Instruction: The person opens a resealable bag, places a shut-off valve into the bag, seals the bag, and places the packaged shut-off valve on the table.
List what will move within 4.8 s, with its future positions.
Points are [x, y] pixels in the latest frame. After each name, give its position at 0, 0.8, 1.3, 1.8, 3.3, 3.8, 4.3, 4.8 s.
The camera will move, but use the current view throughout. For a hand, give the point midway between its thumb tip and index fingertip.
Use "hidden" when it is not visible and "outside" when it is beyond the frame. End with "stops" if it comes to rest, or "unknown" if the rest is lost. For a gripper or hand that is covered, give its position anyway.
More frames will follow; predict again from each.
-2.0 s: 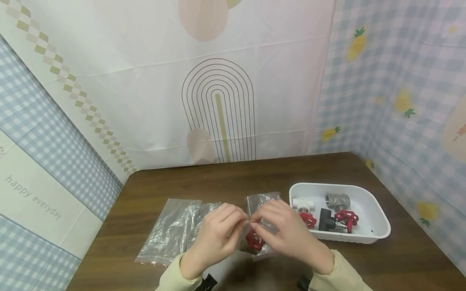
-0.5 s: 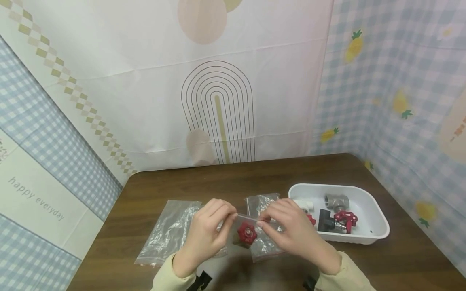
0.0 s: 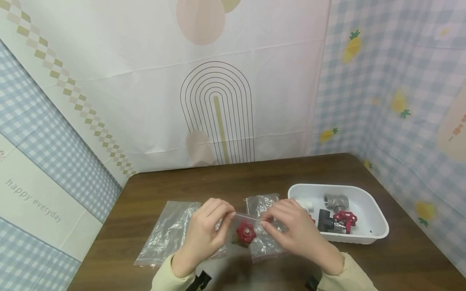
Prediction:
clear zip bag containing brass valve with red handwheel: [245, 234] [245, 234] [244, 232] [244, 233] [245, 236] [242, 226] [237, 201] [236, 198]
left hand: [237, 212] [236, 212] [234, 212] [233, 212] [234, 215] [228, 207] [222, 186] [221, 186]
right hand: [262, 223] [266, 223] [266, 223] [266, 224] [268, 227] [259, 215] [249, 190] [248, 189]

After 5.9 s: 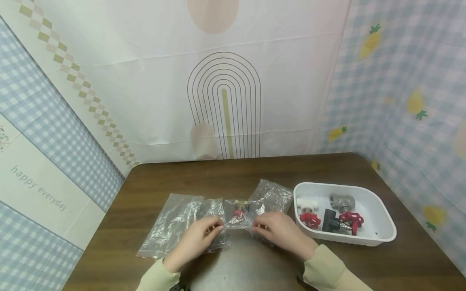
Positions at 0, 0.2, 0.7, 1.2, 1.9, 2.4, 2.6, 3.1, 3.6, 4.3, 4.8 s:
clear resealable plastic bag: [266, 208] [266, 208] [266, 208] [269, 217] stops
left hand: [225, 228] [224, 231] [225, 228] [253, 228] [264, 236] [255, 237] [254, 238] [256, 240] [257, 241] [258, 242] [254, 231]
right hand: [255, 230] [255, 233] [265, 237] [269, 240] [270, 241] [275, 241] [275, 242] [275, 245] [277, 244] [275, 235] [275, 228]

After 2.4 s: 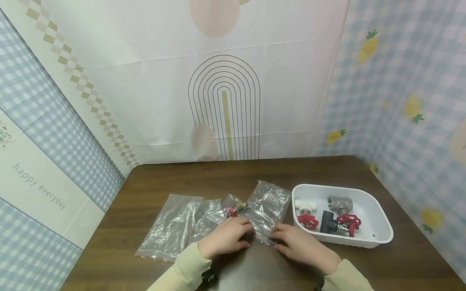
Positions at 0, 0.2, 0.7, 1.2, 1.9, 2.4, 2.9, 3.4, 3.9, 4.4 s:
clear resealable plastic bag: [265, 211] [266, 211] [265, 211] [265, 212] [264, 211] [264, 208] [263, 206] [265, 202] [267, 202] [260, 206]
left hand: [253, 238] [252, 239] [254, 241] [255, 242] [256, 242] [253, 231] [251, 228] [253, 222] [254, 213] [253, 208]
right hand: [273, 241] [273, 243] [273, 245] [275, 245] [273, 235] [273, 228] [270, 224] [269, 215] [269, 212] [273, 209]

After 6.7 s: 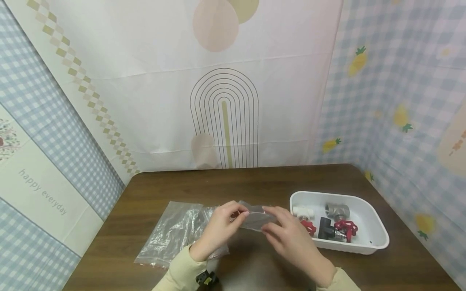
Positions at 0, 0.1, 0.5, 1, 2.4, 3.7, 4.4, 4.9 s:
clear resealable plastic bag: [255, 217] [255, 217] [257, 216] [255, 214] [246, 206] [251, 209] [251, 210] [247, 216]
left hand: [251, 213] [250, 213] [253, 215] [260, 219] [268, 223] [258, 232] [256, 236] [255, 235]

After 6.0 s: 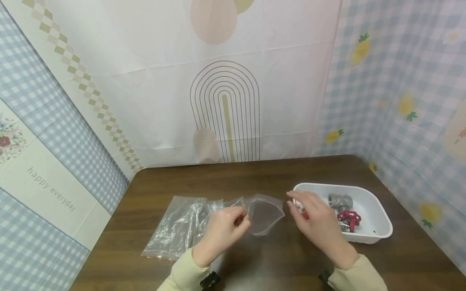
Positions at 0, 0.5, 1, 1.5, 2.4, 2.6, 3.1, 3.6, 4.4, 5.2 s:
clear resealable plastic bag: [264, 214] [265, 219] [264, 219] [263, 218] [264, 217] [264, 218] [267, 218] [268, 219] [273, 221] [273, 220]
white plastic valve with red handwheel: [302, 209] [302, 209] [302, 209] [302, 209] [307, 208] [307, 208] [308, 207] [308, 207] [308, 206] [308, 200]
right hand: [290, 199] [325, 185] [330, 191] [318, 206] [305, 217] [305, 218] [302, 218] [302, 218] [303, 218] [305, 212]

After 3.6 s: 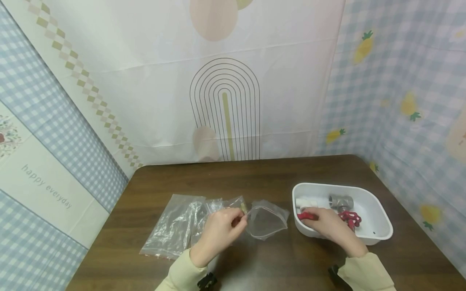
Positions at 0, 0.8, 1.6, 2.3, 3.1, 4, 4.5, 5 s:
clear resealable plastic bag: [267, 219] [271, 221] [271, 220] [270, 219] [269, 215] [263, 198] [266, 195] [271, 195]
white plastic valve with red handwheel: [307, 208] [307, 207] [307, 201] [305, 196] [293, 198] [272, 213] [268, 217] [275, 209]
left hand: [244, 220] [246, 225] [248, 225] [247, 223] [248, 216] [245, 201] [245, 202] [252, 207]
right hand: [302, 219] [302, 219] [305, 212] [305, 211] [293, 220] [278, 237] [274, 240] [276, 227]

